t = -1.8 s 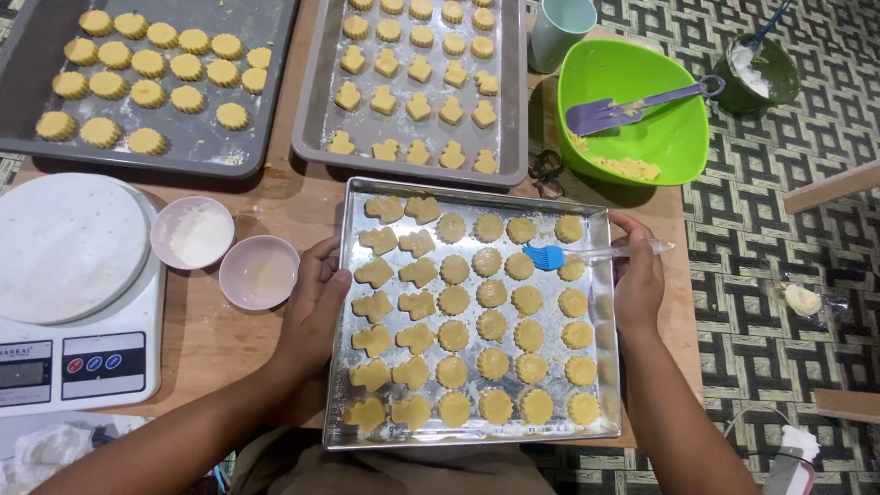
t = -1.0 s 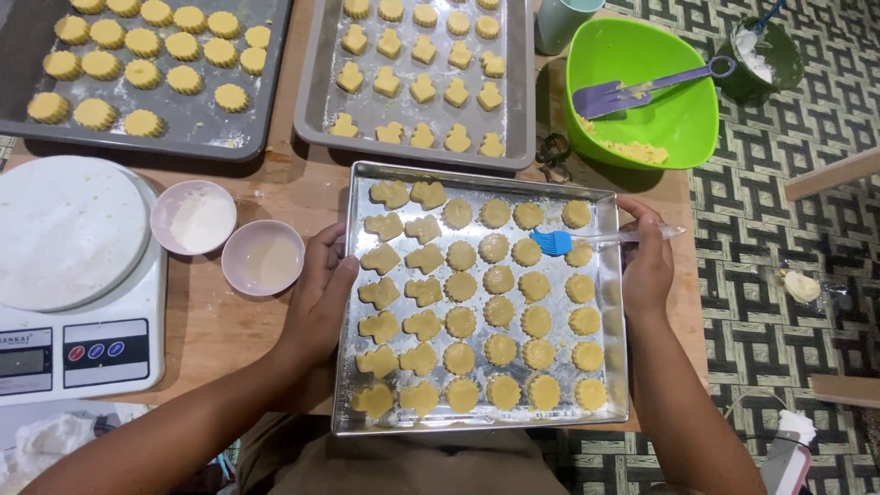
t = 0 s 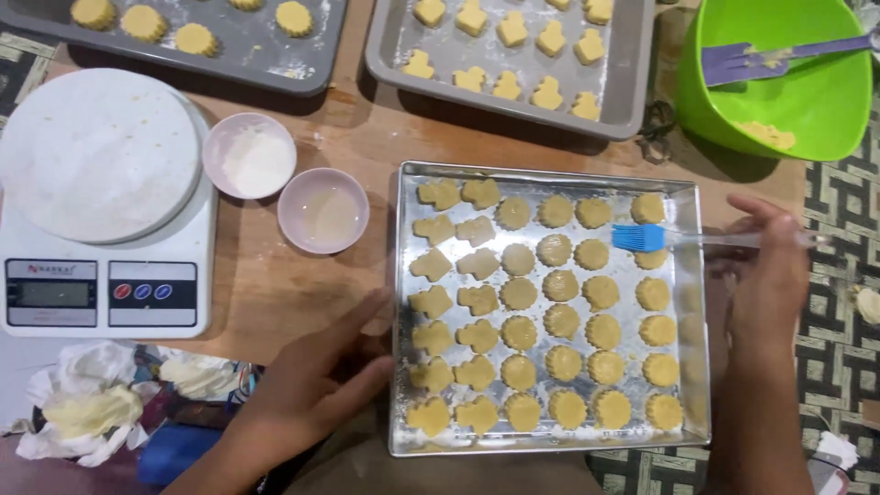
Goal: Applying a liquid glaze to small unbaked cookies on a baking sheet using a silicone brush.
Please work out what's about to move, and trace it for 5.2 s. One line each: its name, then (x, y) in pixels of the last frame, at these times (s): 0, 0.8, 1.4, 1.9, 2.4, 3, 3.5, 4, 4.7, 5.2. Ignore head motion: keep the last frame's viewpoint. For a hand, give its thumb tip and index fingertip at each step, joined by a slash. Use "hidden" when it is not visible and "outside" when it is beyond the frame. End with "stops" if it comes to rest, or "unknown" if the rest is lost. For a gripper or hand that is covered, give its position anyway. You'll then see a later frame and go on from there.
blue silicone brush with clear handle: (718, 239) (398, 160) (360, 145) (361, 212) (705, 175) (729, 269) (708, 272) (723, 273) (693, 271) (679, 271)
left hand: (388, 368)/(388, 289) (386, 319)/(367, 330) (388, 317)/(411, 306) (390, 317)/(406, 308) (388, 317)/(399, 305) (368, 287)/(368, 249) (369, 281)/(368, 247) (372, 285)/(372, 245) stops
right hand: (785, 216)/(731, 204) (400, 122)/(402, 177) (343, 111)/(357, 165) (339, 232)/(359, 215) (783, 140)/(746, 162) (797, 247)/(751, 265) (758, 252)/(715, 268) (786, 254)/(744, 267) (739, 243)/(706, 265) (717, 240)/(686, 265)

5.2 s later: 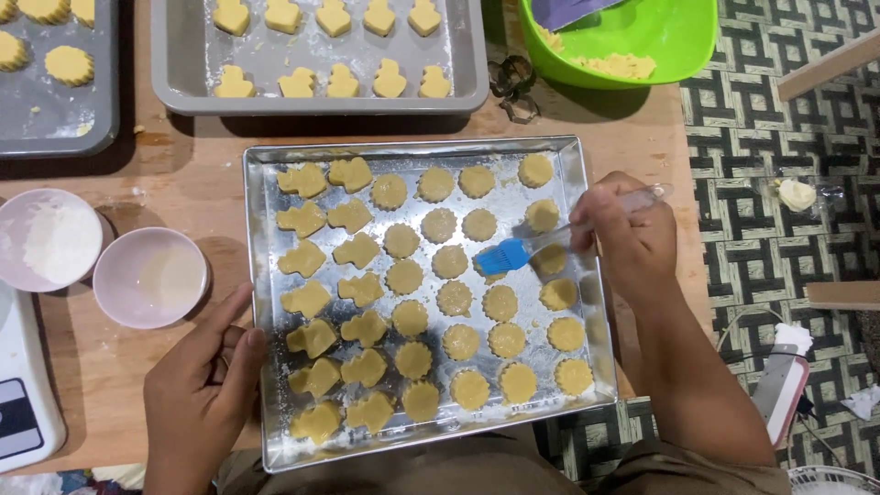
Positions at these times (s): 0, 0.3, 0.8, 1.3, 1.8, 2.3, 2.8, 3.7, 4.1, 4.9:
blue silicone brush with clear handle: (569, 230) (599, 219) (590, 227) (581, 232) (588, 227) (603, 223) (602, 228) (578, 270) (585, 272) (621, 231)
right hand: (594, 189)/(575, 221) (635, 181)/(611, 209) (622, 187)/(602, 210) (600, 194)/(582, 225) (616, 189)/(596, 214) (634, 183)/(613, 210) (632, 195)/(608, 218) (577, 278)/(569, 274) (574, 299)/(579, 281) (623, 206)/(613, 226)

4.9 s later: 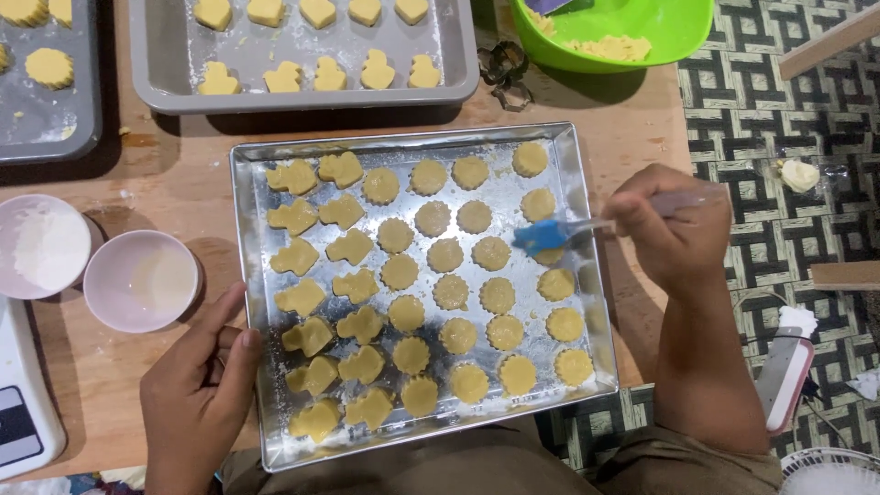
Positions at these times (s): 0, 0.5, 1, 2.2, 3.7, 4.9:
blue silicone brush with clear handle: (617, 220) (611, 186) (600, 187) (579, 204) (601, 179) (613, 168)
right hand: (619, 194)/(609, 215) (650, 164)/(629, 174) (632, 164)/(616, 177) (597, 216)/(584, 214) (630, 159)/(617, 166) (641, 150)/(627, 154)

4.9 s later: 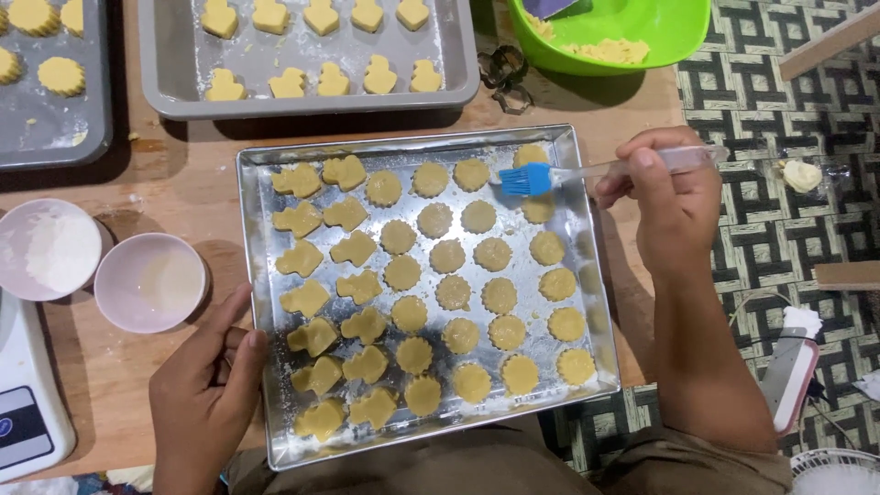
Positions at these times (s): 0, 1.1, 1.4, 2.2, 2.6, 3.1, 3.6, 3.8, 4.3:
blue silicone brush with clear handle: (610, 169) (584, 186) (584, 185) (452, 178) (222, 292) (238, 273) (238, 274) (234, 257) (240, 295)
left hand: (255, 337)/(241, 289) (240, 335)/(230, 290) (253, 335)/(239, 288) (218, 375)/(202, 328) (218, 379)/(189, 340) (236, 385)/(214, 340) stops
right hand: (637, 151)/(623, 155) (602, 174)/(576, 177) (599, 175)/(580, 180) (500, 153)/(484, 150) (264, 330)/(231, 315) (279, 306)/(246, 288) (277, 306)/(245, 288) (279, 295)/(245, 277) (281, 325)/(256, 322)

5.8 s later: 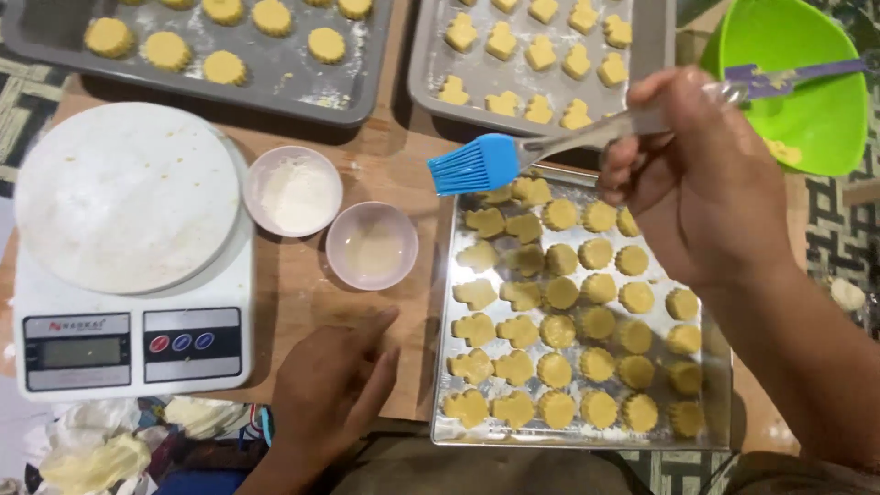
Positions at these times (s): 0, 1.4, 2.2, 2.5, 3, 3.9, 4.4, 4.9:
shiny silver baking tray of cookies: (579, 308) (579, 308) (579, 308) (579, 308) (579, 308) (569, 307) (559, 305) (562, 309)
blue silicone brush with clear handle: (591, 133) outside outside outside outside (811, 246) (738, 250) (768, 238)
small pink bowl of glaze: (373, 246) (462, 197) (765, 238) (763, 243) (769, 232) stops
left hand: (392, 352)/(393, 312) (434, 248)/(432, 230) (757, 271)/(732, 248) (728, 278)/(729, 257) (530, 213)/(531, 187) (456, 243)/(446, 160) (441, 232)/(469, 185) (458, 220)/(466, 149)
right hand: (687, 83)/(640, 105) outside outside outside outside outside/(861, 252) (832, 235)/(783, 245) (869, 228)/(816, 236)

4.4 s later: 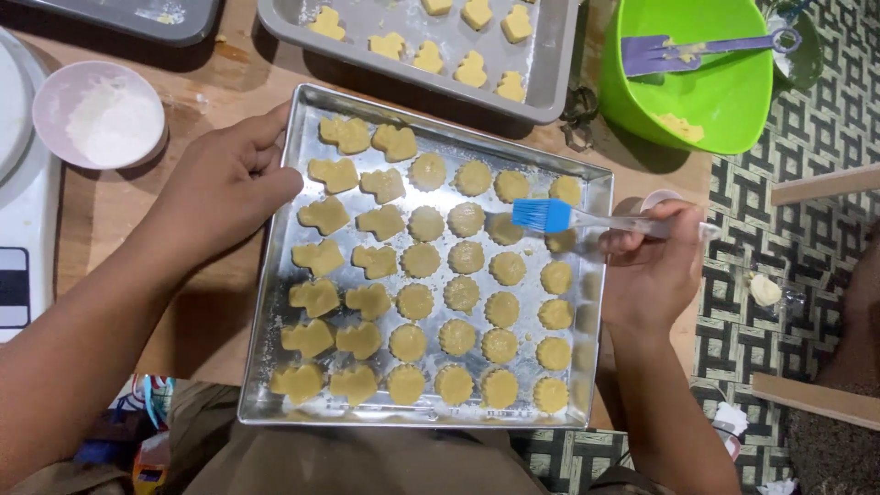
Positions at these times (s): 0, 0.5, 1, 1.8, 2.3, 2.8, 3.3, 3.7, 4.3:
blue silicone brush with clear handle: (615, 223) (645, 212) (603, 222) (618, 222) (602, 224) (585, 230) (610, 221) (593, 234) (598, 227)
left hand: (289, 179)/(331, 131) (314, 169)/(335, 92) (316, 127)/(332, 128) (312, 127)/(327, 105) stops
right hand: (697, 210)/(655, 219) (732, 205)/(688, 212) (662, 190)/(638, 211) (679, 197)/(651, 215) (651, 194)/(627, 212) (636, 202)/(614, 219) (658, 190)/(630, 208) (645, 206)/(620, 224) (652, 200)/(626, 216)

